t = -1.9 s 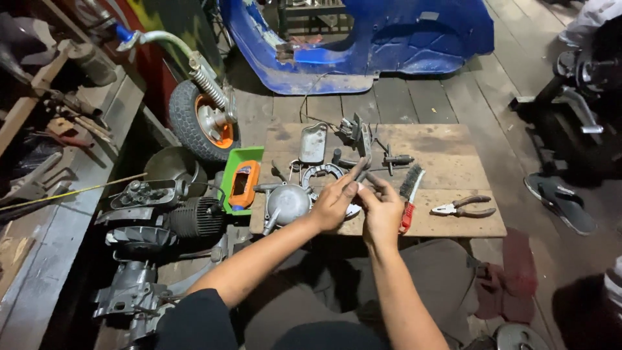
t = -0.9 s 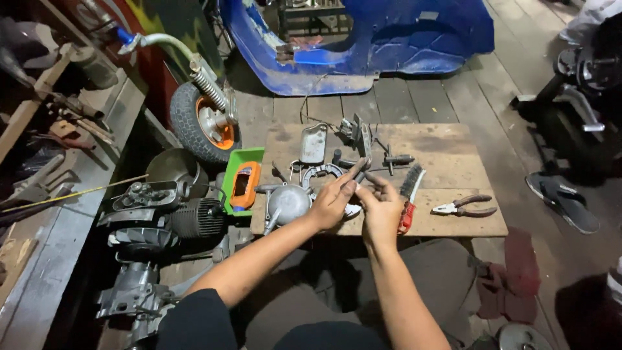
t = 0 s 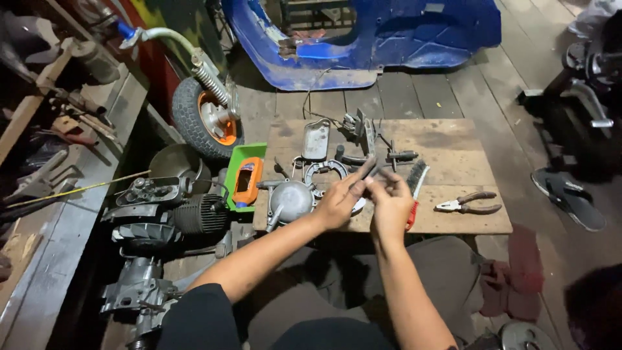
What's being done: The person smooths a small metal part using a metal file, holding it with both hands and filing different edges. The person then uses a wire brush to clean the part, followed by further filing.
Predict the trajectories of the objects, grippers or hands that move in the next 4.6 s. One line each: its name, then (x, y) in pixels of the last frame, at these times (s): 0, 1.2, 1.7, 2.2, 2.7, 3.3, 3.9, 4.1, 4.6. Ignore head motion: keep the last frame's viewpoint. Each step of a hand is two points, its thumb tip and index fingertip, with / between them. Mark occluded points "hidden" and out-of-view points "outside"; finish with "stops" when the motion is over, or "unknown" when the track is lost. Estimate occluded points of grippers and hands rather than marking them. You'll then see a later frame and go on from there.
right hand: (367, 179)/(381, 169) (373, 172)/(386, 162) (368, 169)/(383, 161) (370, 172)/(383, 163) (367, 176)/(378, 166) (356, 186)/(371, 172) (367, 179)/(379, 170) (358, 187)/(369, 177) (361, 185)/(372, 174)

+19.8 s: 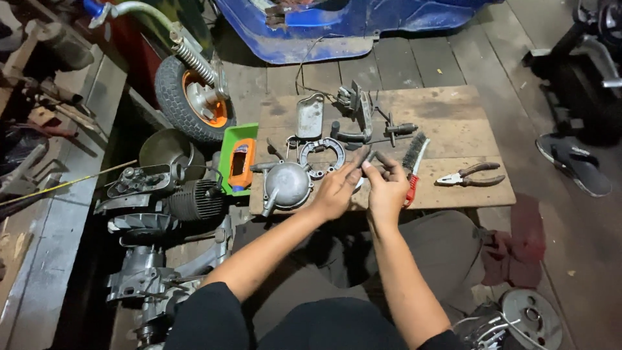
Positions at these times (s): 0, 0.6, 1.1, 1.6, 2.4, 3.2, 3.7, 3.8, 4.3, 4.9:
flat gray file: (366, 162) (359, 163) (355, 164) (354, 167) (355, 180) (350, 187) (352, 184) stops
small metal part: (371, 159) (365, 161) (361, 168) (360, 172) (364, 192) stops
left hand: (361, 170)/(371, 156) (355, 172)/(363, 153) (353, 169)/(359, 153) (347, 171)/(356, 159) (341, 179)/(359, 176) (324, 174)/(355, 174) (334, 173)/(360, 172) (339, 174)/(361, 174) stops
right hand: (365, 164)/(377, 154) (361, 166)/(371, 155) (355, 175)/(366, 158) (355, 176)/(366, 154) (347, 197)/(365, 177) (350, 189)/(370, 176) (348, 195)/(369, 180) stops

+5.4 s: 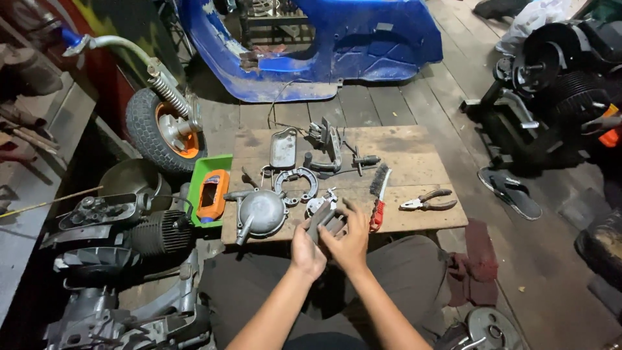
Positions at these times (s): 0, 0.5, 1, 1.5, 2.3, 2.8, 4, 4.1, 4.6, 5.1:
left hand: (308, 208)/(325, 207) (310, 208)/(326, 207) (310, 207)/(325, 210) (307, 214)/(322, 215) stops
right hand: (318, 228)/(335, 212) (325, 222)/(342, 207) (322, 225)/(339, 211) (318, 232)/(331, 212) (321, 231)/(326, 218) (320, 228)/(327, 218) (313, 239)/(319, 226) (323, 228)/(329, 217) (313, 236)/(319, 224) (316, 235)/(322, 222)

